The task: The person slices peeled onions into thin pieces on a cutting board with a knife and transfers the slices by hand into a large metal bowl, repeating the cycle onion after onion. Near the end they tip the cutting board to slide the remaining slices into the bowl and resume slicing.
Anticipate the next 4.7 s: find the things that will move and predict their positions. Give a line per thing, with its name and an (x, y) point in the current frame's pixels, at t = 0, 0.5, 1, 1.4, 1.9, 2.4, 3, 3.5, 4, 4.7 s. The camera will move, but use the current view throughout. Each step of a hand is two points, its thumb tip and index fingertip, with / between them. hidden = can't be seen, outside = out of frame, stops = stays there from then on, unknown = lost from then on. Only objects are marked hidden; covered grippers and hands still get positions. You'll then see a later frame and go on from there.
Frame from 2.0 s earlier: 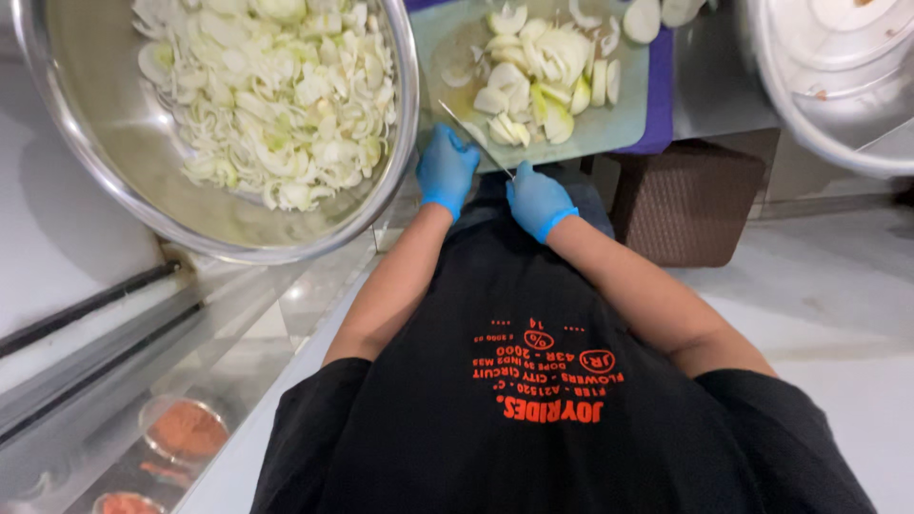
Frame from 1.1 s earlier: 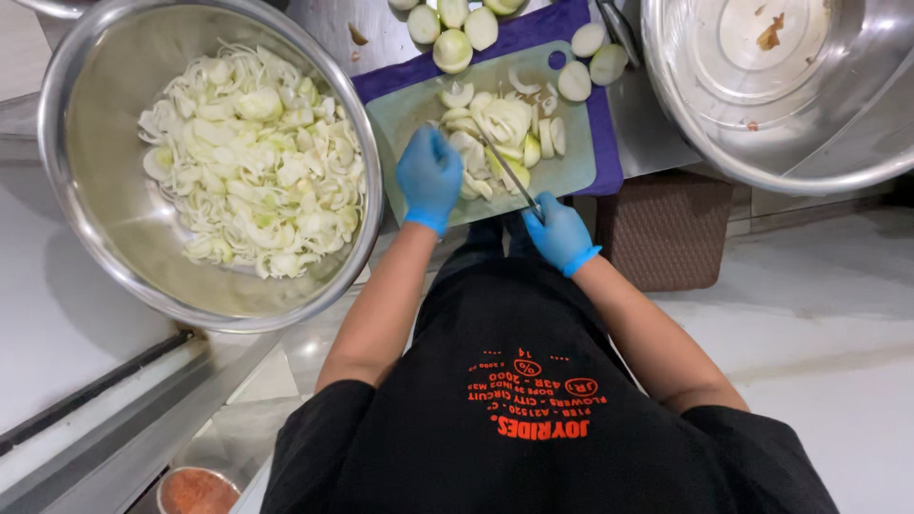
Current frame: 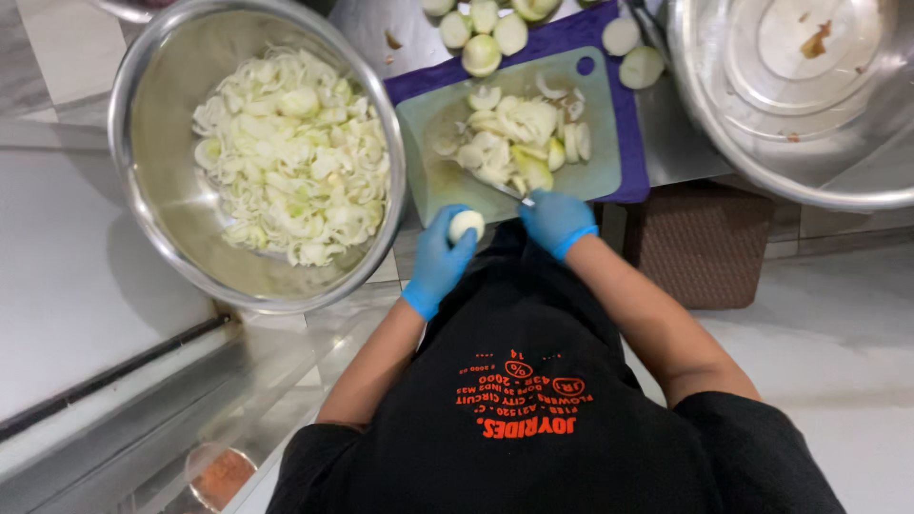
red-handled kitchen knife: (503, 190) (524, 160) (508, 160) (514, 193) (495, 206) (478, 208) (477, 213) (478, 210) (471, 216) (464, 217)
peeled onion half: (466, 226) (477, 219) (477, 208) (484, 193) (480, 210) (469, 211) (468, 214) (468, 215) (464, 213) (459, 218)
left hand: (473, 227)/(466, 210) (482, 224)/(474, 212) (484, 215)/(471, 196) (495, 208)/(475, 188) (489, 222)/(481, 204) (471, 226)/(465, 208) (469, 227)/(465, 213) (468, 229)/(463, 215) (467, 229)/(462, 220) (467, 228)/(459, 221)
right hand: (522, 203)/(533, 208) (551, 186)/(566, 182) (519, 194)/(535, 192) (530, 227)/(546, 225) (520, 231)/(530, 247) (503, 230)/(521, 246) (496, 228)/(512, 247) (496, 232)/(511, 250) stops

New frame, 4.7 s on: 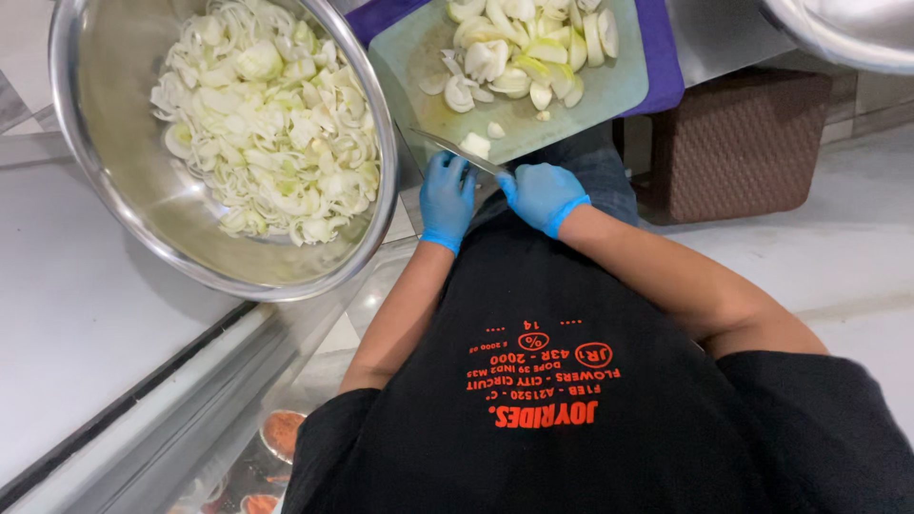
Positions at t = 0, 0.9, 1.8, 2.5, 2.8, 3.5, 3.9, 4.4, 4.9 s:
red-handled kitchen knife: (471, 158) (480, 160) (484, 152) (489, 153) (478, 147) (483, 151) (473, 133) (518, 108) (535, 147)
left hand: (476, 171)/(466, 164) (472, 172)/(466, 166) (470, 162)/(463, 153) (469, 147)/(470, 150) (469, 146)/(471, 146) (472, 140)/(474, 136) (471, 135)/(475, 137) (482, 118)/(469, 111) outside
right hand: (504, 175)/(526, 189) (501, 176)/(524, 190) (509, 157)/(529, 191) (514, 169)/(526, 189) (508, 169)/(524, 190) (514, 173)/(531, 193) (505, 162)/(514, 173) (535, 129)/(546, 141) (553, 163)/(575, 163)

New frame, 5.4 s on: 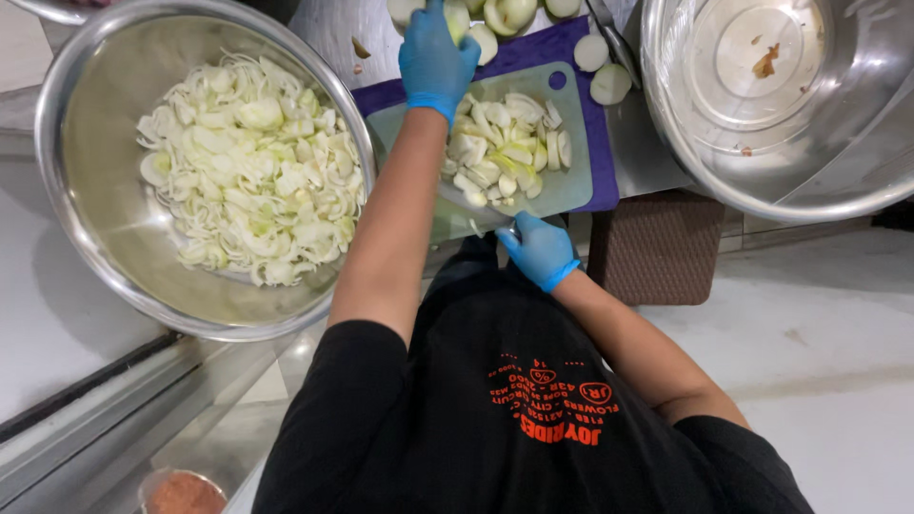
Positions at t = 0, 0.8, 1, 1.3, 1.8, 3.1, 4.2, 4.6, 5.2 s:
red-handled kitchen knife: (488, 216) (494, 234) (506, 226) (512, 189) (487, 217) (466, 226) (463, 211) (462, 215) (452, 215)
peeled onion half: (454, 21) (449, 251) (453, 233) (454, 234) (460, 218) (458, 229) (447, 216) stops
left hand: (469, 28)/outside (440, 246)/(451, 243) (445, 237)/(454, 225) (455, 239)/(453, 223) (470, 231)/(452, 214) (463, 242)/(452, 228) (454, 227)/(442, 220) stops
right hand: (502, 230)/(519, 231) (524, 247)/(539, 252) (530, 235)/(549, 244) (543, 200)/(564, 209) (513, 238)/(523, 247) (487, 243)/(506, 258) (484, 225)/(503, 239) (481, 239)/(492, 241) (476, 233)/(491, 249)

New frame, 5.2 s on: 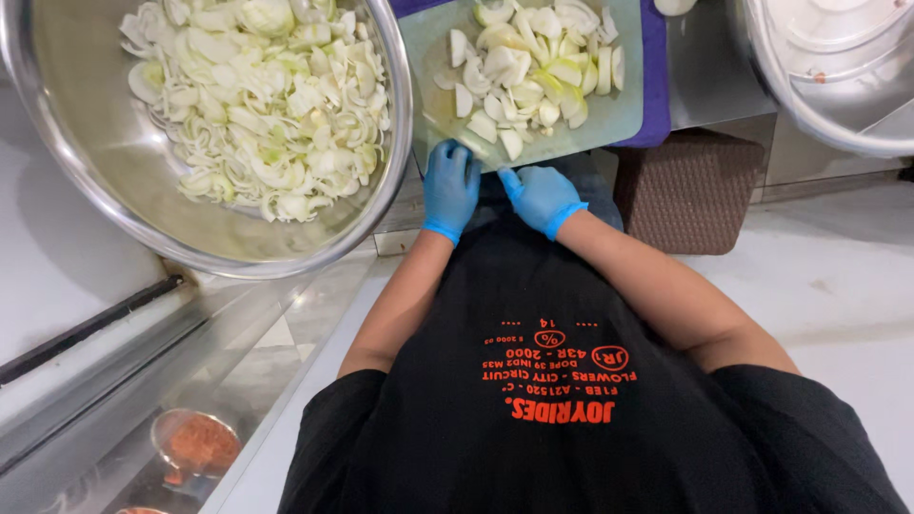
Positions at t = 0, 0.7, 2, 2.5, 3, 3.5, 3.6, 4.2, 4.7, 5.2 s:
red-handled kitchen knife: (477, 150) (470, 153) (470, 148) (464, 143) (483, 145) (684, 33) (682, 27) stops
pale green cutting board: (521, 77) (521, 77) (521, 77) (521, 77) (521, 77) (521, 77) (521, 77) (525, 67) (527, 73) (580, 111)
pile of onion slices: (533, 69) (533, 69) (533, 69) (533, 69) (533, 69) (533, 69) (533, 69) (533, 66) (532, 71) (591, 105)
left hand: (478, 160)/(467, 151) (482, 159)/(461, 148) (487, 154)/(465, 140) (484, 154)/(465, 140) (468, 123)/(451, 107) (468, 157)/(455, 140) (463, 164)/(450, 149) (457, 166)/(419, 134) (451, 160)/(415, 126) (453, 176)/(409, 142)
right hand: (503, 171)/(517, 190) (504, 172)/(522, 198) (504, 166)/(522, 181) (493, 158)/(518, 179) (511, 153)/(523, 186) (671, 71)/(685, 84) (685, 58)/(709, 58) (626, 55)/(636, 58) (612, 78)/(594, 73) (679, 159)/(672, 126)

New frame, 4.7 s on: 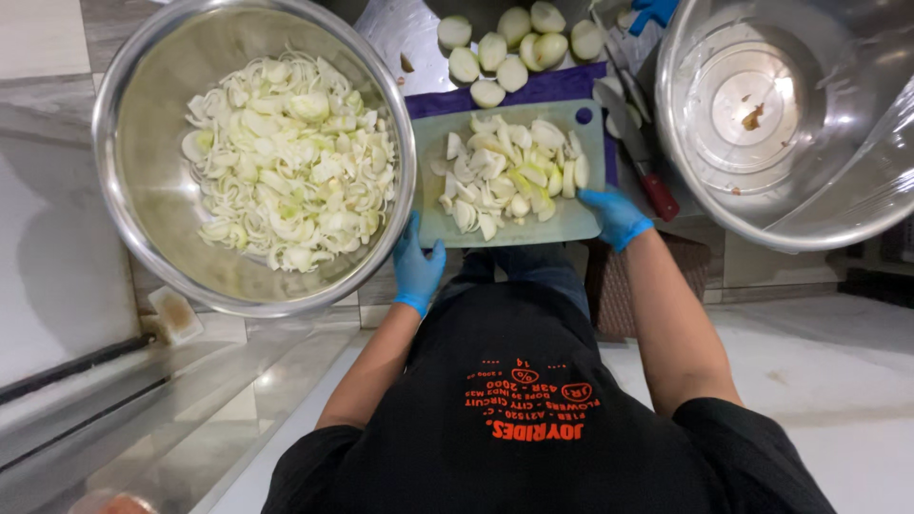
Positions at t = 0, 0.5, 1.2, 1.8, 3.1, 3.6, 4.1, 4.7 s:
pale green cutting board: (507, 174) (549, 205) (499, 132) (324, 79) (559, 157) (529, 157) (503, 172) (503, 167)
pile of onion slices: (511, 173) (559, 202) (514, 127) (309, 149) hidden hidden hidden hidden
left hand: (441, 239)/(413, 209) (442, 253)/(406, 221) (429, 274)/(414, 249) (402, 262)/(394, 245) (288, 215)/(242, 204) (332, 234)/(319, 223) (287, 230)/(298, 214) (267, 206)/(254, 204)
right hand: (576, 186)/(563, 181) (631, 252)/(626, 227) (595, 186)/(590, 156) (439, 126)/(437, 118) (658, 194)/(655, 171) (633, 171)/(625, 151) (602, 197)/(594, 172) (590, 182)/(591, 169)

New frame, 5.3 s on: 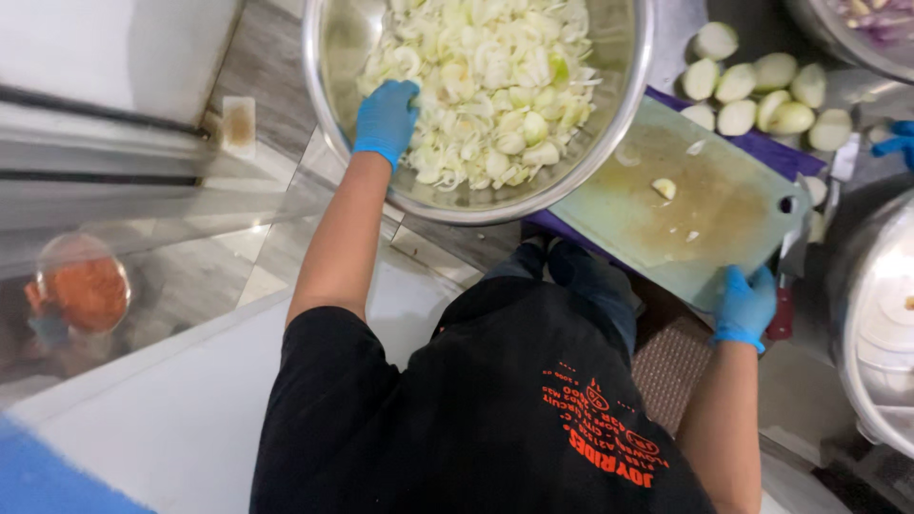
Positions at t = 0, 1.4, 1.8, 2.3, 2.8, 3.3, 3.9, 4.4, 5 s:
red-handled kitchen knife: (790, 260) (790, 260) (780, 258) (757, 280) (739, 282) (746, 271) (732, 267) (791, 248) (697, 267)
pale green cutting board: (674, 200) (662, 200) (662, 200) (662, 200) (627, 197) (612, 192) (614, 199) (648, 185) (648, 185)
peeled onion half: (697, 117) (697, 117) (697, 117) (697, 117) hidden hidden hidden (661, 151) (627, 227)
left hand: (418, 107)/(417, 88) (451, 94)/(423, 60) (518, 83)/(529, 71) (450, 79)/(463, 20) (666, 114)/(659, 102) (650, 129)/(627, 105) (668, 140)/(632, 114) (649, 164)/(645, 132) (605, 239)/(618, 213)
right hand: (733, 265)/(740, 255) (717, 285)/(772, 262) (730, 294)/(751, 291) (661, 306)/(668, 310) (626, 290)/(631, 297) (632, 284)/(642, 290) (629, 289)/(639, 296) (660, 271)/(673, 280) (617, 288)/(616, 291)

